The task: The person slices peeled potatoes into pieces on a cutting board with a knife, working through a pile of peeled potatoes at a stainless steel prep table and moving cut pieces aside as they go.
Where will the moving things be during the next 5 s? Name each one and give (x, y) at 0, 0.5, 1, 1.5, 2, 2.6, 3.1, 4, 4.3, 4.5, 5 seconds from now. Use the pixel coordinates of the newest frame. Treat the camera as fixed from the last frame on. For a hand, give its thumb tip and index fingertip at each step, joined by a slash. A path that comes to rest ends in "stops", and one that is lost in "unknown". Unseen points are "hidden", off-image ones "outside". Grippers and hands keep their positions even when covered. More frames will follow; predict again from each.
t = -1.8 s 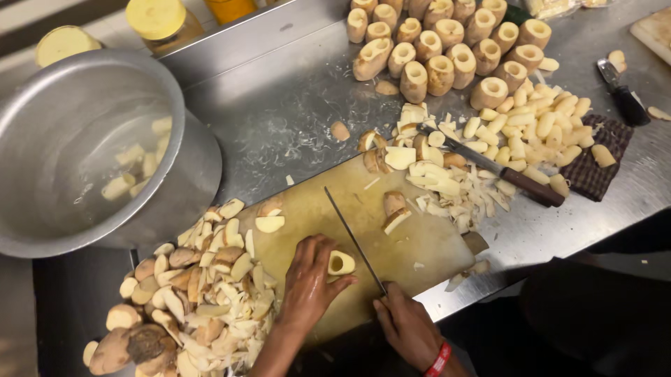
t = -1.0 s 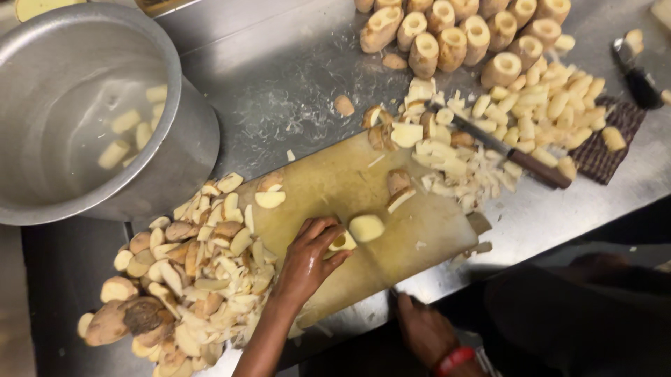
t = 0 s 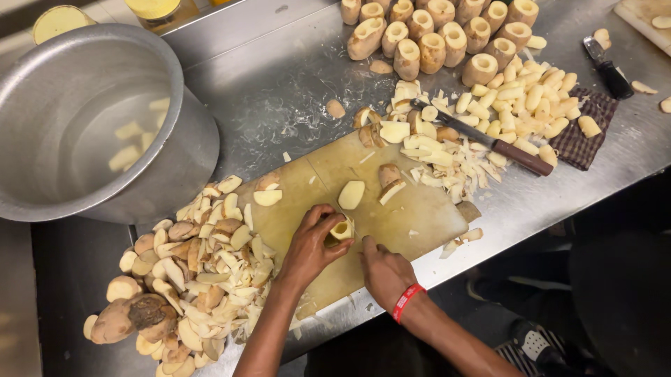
long kitchen knife: (340, 209) (372, 247) (344, 208) (367, 227) (354, 220) (349, 204) (371, 243) (371, 233) (346, 204) (350, 211) (355, 213)
left hand: (350, 243)/(342, 218) (350, 245)/(349, 218) (350, 239)/(345, 217) (349, 240)/(350, 215) (351, 239)/(347, 218) (353, 236)/(348, 216) (354, 241)/(357, 220) (352, 241)/(353, 213) stops
right hand: (362, 256)/(371, 253) (391, 300)/(399, 292) (362, 255)/(371, 252) (381, 283)/(391, 277) (377, 274)/(381, 270) (368, 256)/(376, 251) (385, 287)/(395, 282) (385, 288)/(396, 283) (364, 256)/(374, 253) (369, 268)/(377, 266) (370, 271)/(381, 267)

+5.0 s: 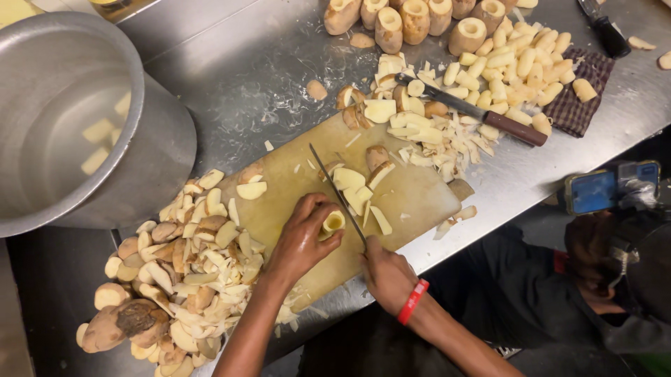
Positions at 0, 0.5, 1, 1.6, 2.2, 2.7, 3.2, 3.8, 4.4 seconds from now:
long kitchen knife: (342, 201) (363, 242) (337, 197) (360, 238) (332, 194) (354, 232) (332, 196) (340, 203) (359, 232)
right hand: (362, 260)/(372, 255) (391, 290)/(391, 279) (357, 254)/(367, 246) (385, 287)/(393, 282) (352, 252)/(360, 247) (373, 285)/(383, 279) (353, 256)/(363, 252) (361, 262)/(372, 257) (381, 286)/(390, 280)

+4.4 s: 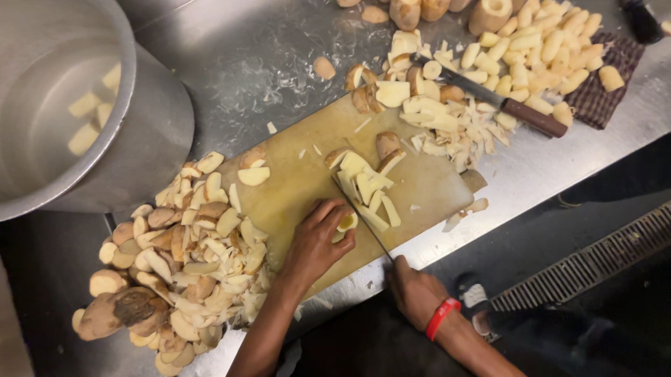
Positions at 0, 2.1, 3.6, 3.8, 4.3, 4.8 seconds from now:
long kitchen knife: (367, 223) (372, 194) (361, 235) (363, 234) (351, 230) (355, 232)
peeled hollow potato: (345, 222) (353, 233) (342, 225) (340, 228) (335, 220) (340, 218)
left hand: (351, 230)/(348, 210) (359, 252)/(337, 204) (345, 234)/(342, 217) (340, 238)/(348, 217) (342, 227)/(336, 209) (345, 224)/(344, 205)
right hand: (389, 279)/(399, 273) (377, 228)/(379, 217) (391, 287)/(392, 277) (389, 285)/(397, 279) (393, 290)/(391, 270) (395, 293)/(395, 276)

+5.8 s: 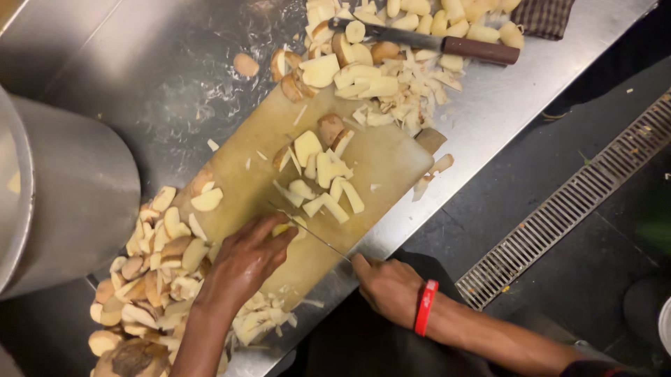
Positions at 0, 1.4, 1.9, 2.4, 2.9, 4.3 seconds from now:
long kitchen knife: (317, 237) (309, 237) (313, 235) (310, 240) (310, 243) (304, 245)
peeled hollow potato: (286, 229) (283, 234) (287, 236) (281, 237) stops
left hand: (282, 254)/(293, 232) (290, 238)/(280, 223) (286, 247)/(286, 230) (279, 262)/(288, 239) (262, 266)/(282, 243) (279, 254)/(280, 235)

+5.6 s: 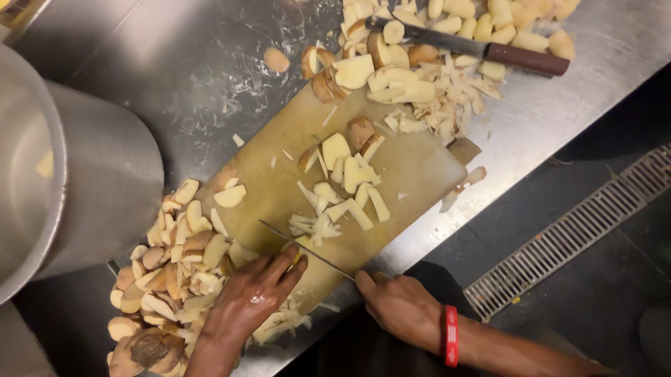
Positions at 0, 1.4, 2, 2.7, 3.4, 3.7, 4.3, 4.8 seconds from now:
long kitchen knife: (315, 254) (324, 251) (313, 255) (316, 256) (351, 225) (332, 235) (315, 247) (316, 245)
peeled hollow potato: (295, 254) (292, 252) (284, 254) (282, 256) (289, 258) (306, 260) stops
left hand: (275, 281)/(299, 256) (296, 265)/(289, 249) (285, 274)/(292, 253) (264, 283)/(289, 256) (303, 260)/(283, 247) (317, 268)/(298, 248) stops
right hand: (370, 297)/(367, 281) (373, 289)/(370, 276) (365, 301)/(365, 286) (365, 304)/(364, 291) (388, 278)/(385, 263) (367, 285)/(371, 269) (360, 293)/(355, 275) (358, 294)/(358, 281)

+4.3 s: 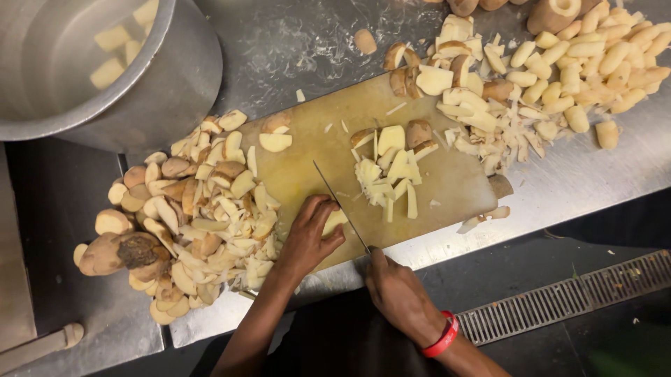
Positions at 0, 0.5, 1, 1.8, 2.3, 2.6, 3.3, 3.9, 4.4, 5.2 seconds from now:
long kitchen knife: (345, 215) (344, 215) (346, 217) (353, 217) (367, 211) (367, 209) (370, 192) (360, 178) (512, 151) (441, 144)
peeled hollow potato: (334, 220) (333, 221) (332, 219) (332, 217) (324, 204) (319, 207) (317, 210) (98, 48) hidden hidden
unpeeled hollow potato: (554, 13) (554, 13) (554, 13) (554, 13) (554, 13) (554, 13) (554, 13) (554, 13) (554, 13) (358, 32)
left hand: (341, 229)/(336, 206) (341, 229)/(335, 206) (340, 227)/(337, 203) (339, 224)/(332, 203) (330, 212)/(319, 189) (322, 220)/(310, 196) (326, 226)/(319, 189) (64, 4)/outside (496, 41)/(516, 3) (377, 5)/outside
right hand: (372, 272)/(373, 254) (369, 273)/(373, 261) (369, 272)/(375, 264) (375, 260)/(374, 252) (380, 259)/(375, 253) (376, 265)/(378, 246) (378, 255)/(382, 234) (350, 221)/(360, 198) (465, 172)/(490, 164) (432, 203)/(440, 184)

